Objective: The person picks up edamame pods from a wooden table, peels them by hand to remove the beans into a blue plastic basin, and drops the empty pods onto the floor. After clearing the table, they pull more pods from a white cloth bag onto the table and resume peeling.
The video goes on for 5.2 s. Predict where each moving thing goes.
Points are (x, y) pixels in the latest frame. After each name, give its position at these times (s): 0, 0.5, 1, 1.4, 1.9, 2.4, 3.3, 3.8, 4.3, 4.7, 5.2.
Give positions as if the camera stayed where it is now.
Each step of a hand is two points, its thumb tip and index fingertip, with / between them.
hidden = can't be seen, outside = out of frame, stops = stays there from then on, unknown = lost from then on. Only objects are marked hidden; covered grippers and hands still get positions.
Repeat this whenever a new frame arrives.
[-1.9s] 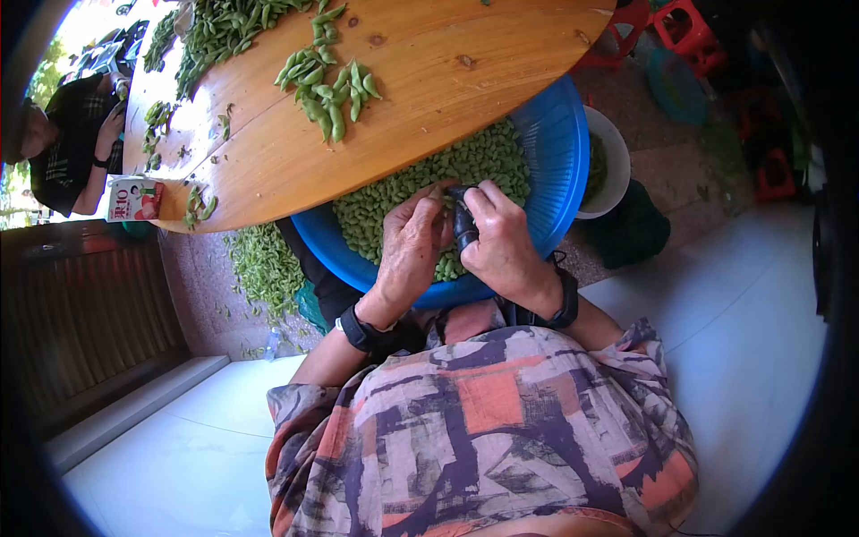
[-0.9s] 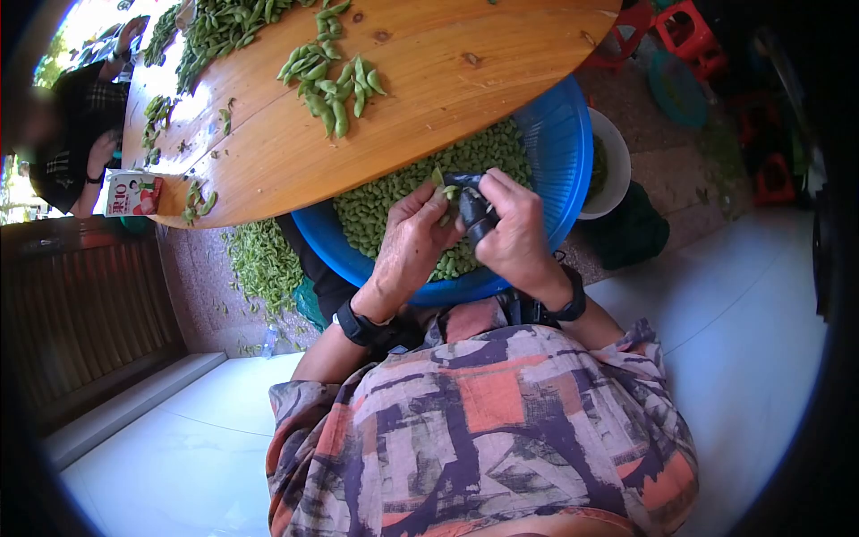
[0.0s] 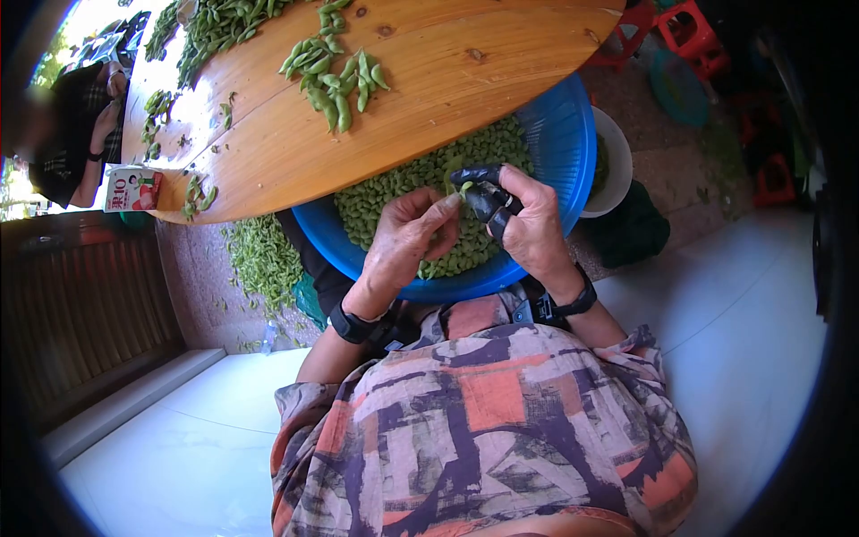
green edamame pod: (458, 185) (461, 183) (449, 189) (448, 190) (471, 166) hidden hidden hidden hidden hidden hidden
green edamame pod: (362, 95) (362, 95) (362, 95) (362, 95) (362, 95) (362, 95) (457, 142) (491, 190) (488, 214) (482, 203) (469, 201)
left hand: (451, 201)/(454, 221) (466, 198)/(476, 216) (450, 198)/(461, 211) (456, 199)/(464, 216) (447, 195)/(463, 202) (446, 208)/(453, 187) (439, 162)/(447, 156) (469, 202)/(471, 198) (472, 216)/(487, 215) (480, 216)/(472, 224) (468, 204)/(477, 220)
right hand: (482, 209)/(470, 182) (507, 184)/(472, 173) (477, 206)/(465, 180) (479, 210)/(468, 186) (498, 188)/(491, 159) (654, 159)/(658, 140) (558, 160)/(547, 136) (535, 195)/(511, 209) (521, 200)/(497, 209) (504, 210)/(496, 206) (498, 224)/(488, 205)

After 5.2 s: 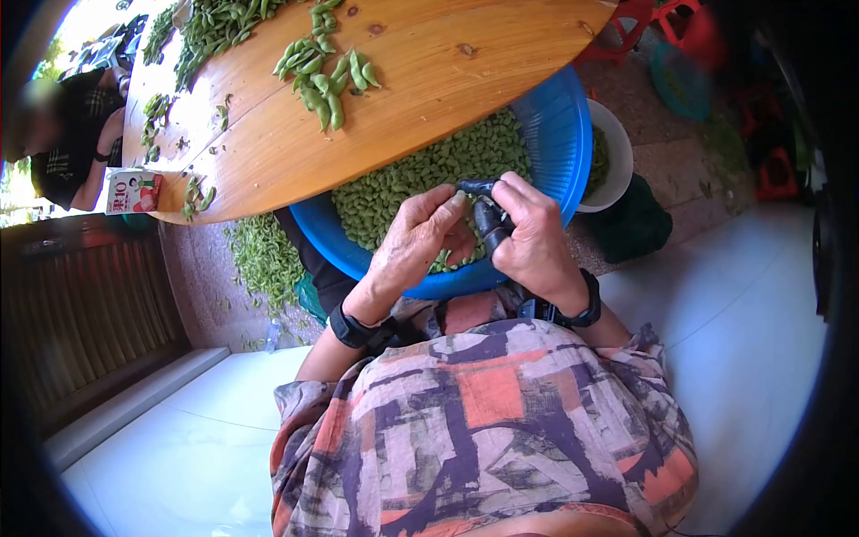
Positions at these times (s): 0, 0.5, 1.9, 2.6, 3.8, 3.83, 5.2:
green edamame pod: (336, 111) (336, 111) (462, 156) (483, 197) (468, 197) (468, 196) (456, 195)
left hand: (462, 199)/(472, 216) (452, 201)/(462, 213) (449, 181)/(444, 170) (468, 209)/(467, 206) (469, 204)/(463, 182) (469, 203)/(463, 182) (457, 201)/(452, 218)
right hand: (493, 220)/(482, 201) (492, 216)/(480, 192) (527, 184)/(500, 173) (511, 193)/(492, 205) (490, 221)/(484, 201) (491, 219)/(486, 202) (476, 200)/(460, 179)

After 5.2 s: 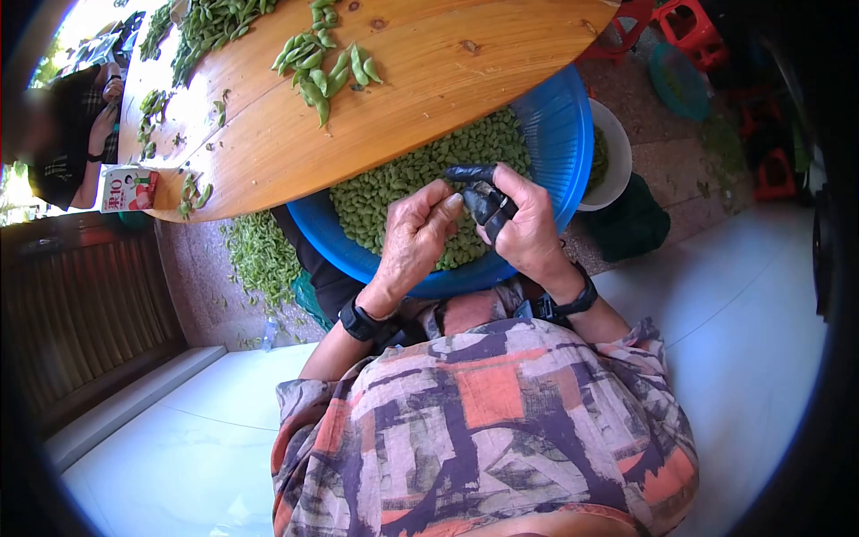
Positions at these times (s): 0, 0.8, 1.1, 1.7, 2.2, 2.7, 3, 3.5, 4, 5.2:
green edamame pod: (458, 193) (471, 194) (468, 200) (466, 206) (470, 197) (469, 198) (469, 194) (464, 198) (568, 125) hidden
green edamame pod: (322, 111) (322, 111) (322, 111) (322, 111) (322, 111) (322, 111) (322, 111) (322, 111) (322, 111) (468, 188)
left hand: (458, 199)/(453, 216) (470, 204)/(482, 205) (457, 199)/(466, 212) (470, 209)/(463, 236) (443, 183)/(461, 219) (451, 185)/(466, 221) (459, 191)/(464, 221) (460, 197)/(467, 226) (461, 221)/(464, 207) (461, 199)/(461, 192)
right hand: (478, 198)/(462, 177) (488, 189)/(476, 166) (485, 200)/(467, 172) (498, 203)/(468, 174) (479, 203)/(468, 162) (481, 210)/(468, 179) (486, 207)/(469, 173) (485, 215)/(461, 178) (575, 150)/(580, 138) (497, 207)/(481, 185)

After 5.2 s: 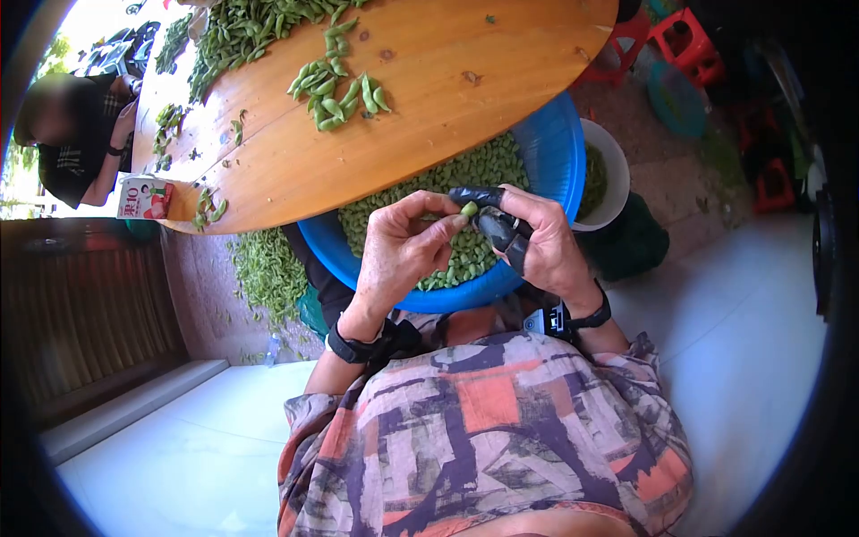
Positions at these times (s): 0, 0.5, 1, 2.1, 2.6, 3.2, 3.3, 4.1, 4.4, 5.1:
green edamame pod: (468, 209) (468, 213) (476, 212) (467, 215) (461, 213) (453, 204) (464, 196) (454, 195) (461, 213) (458, 212)
left hand: (461, 219)/(461, 213) (461, 222)/(459, 218) (463, 214)/(465, 221) (472, 221)/(465, 227) (445, 211)/(463, 220) (453, 212)/(468, 211) (456, 204)/(471, 206) (441, 207)/(456, 194) (456, 223)/(467, 213) (456, 227)/(468, 231)
right hand: (494, 227)/(479, 207) (490, 227)/(479, 210) (501, 225)/(480, 216) (487, 235)/(476, 221) (483, 232)/(474, 224) (479, 231)/(466, 203) (481, 222)/(469, 198) (480, 203)/(474, 205) (474, 215)/(466, 190) (469, 216)/(457, 192)

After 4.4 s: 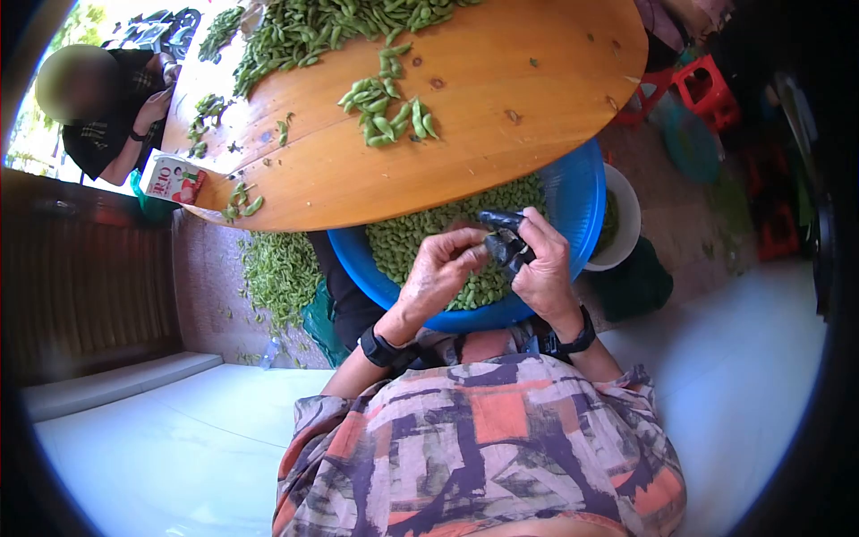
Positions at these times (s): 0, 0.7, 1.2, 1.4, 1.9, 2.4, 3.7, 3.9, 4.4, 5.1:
green edamame pod: (489, 240) (485, 240) (510, 242) (603, 207) hidden hidden hidden hidden hidden hidden
green edamame pod: (383, 126) (383, 126) (383, 126) (383, 126) (443, 171) (499, 219) (496, 241) (559, 213) hidden hidden
green edamame pod: (381, 140) (381, 140) (381, 140) (381, 140) (381, 140) (381, 140) (381, 140) (381, 140) (396, 134) (507, 228)
left hand: (485, 249)/(495, 241) (483, 254)/(492, 259) (483, 245)/(500, 231) (475, 265)/(480, 258) (374, 128)/(388, 105) (495, 232)/(489, 229) (471, 254)/(482, 237) (470, 227)/(481, 199) (387, 144)/(383, 129) (492, 242)/(486, 229)
right hand: (503, 243)/(499, 220) (498, 244)/(491, 221) (521, 230)/(517, 210) (640, 218)/(622, 217) (641, 212)/(640, 196) (536, 227)/(519, 251) (511, 246)/(508, 216) (600, 245)/(549, 218) (615, 210)/(613, 190) (531, 234)/(508, 243)

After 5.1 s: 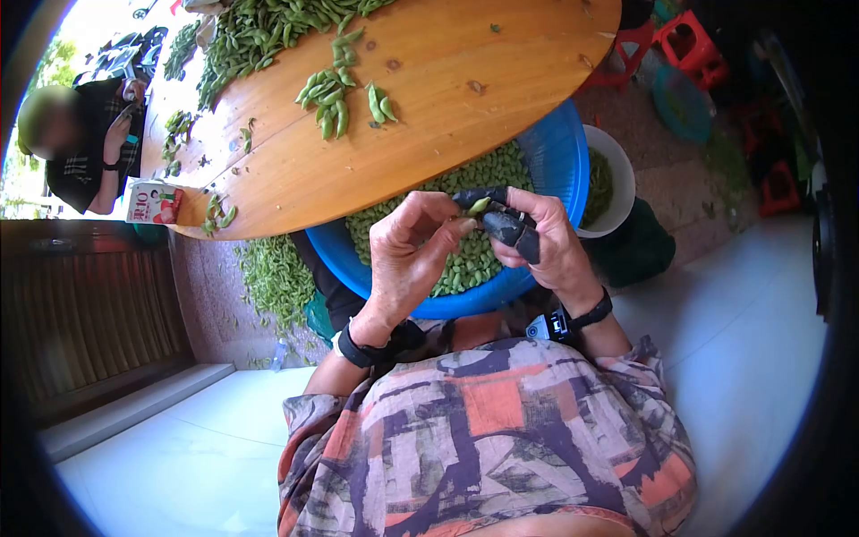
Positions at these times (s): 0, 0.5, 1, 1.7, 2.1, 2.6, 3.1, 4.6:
green edamame pod: (478, 207) (465, 225) (456, 218) (446, 216) (446, 209) (452, 205) (570, 153) hidden
green edamame pod: (374, 105) (374, 105) (374, 105) (374, 105) (374, 105) (374, 105) (374, 105) (485, 203)
left hand: (465, 223)/(456, 209) (475, 235)/(464, 214) (454, 228)/(469, 217) (440, 216)/(460, 195) (444, 213)/(453, 190) (443, 217)/(447, 228) (447, 239)/(453, 238) (463, 216)/(453, 189)
right hand: (503, 210)/(482, 222) (481, 246)/(478, 240) (494, 246)/(484, 230) (467, 252)/(458, 219) (474, 233)/(466, 212) (479, 216)/(466, 223) (616, 175)/(581, 181) (509, 212)/(494, 226)

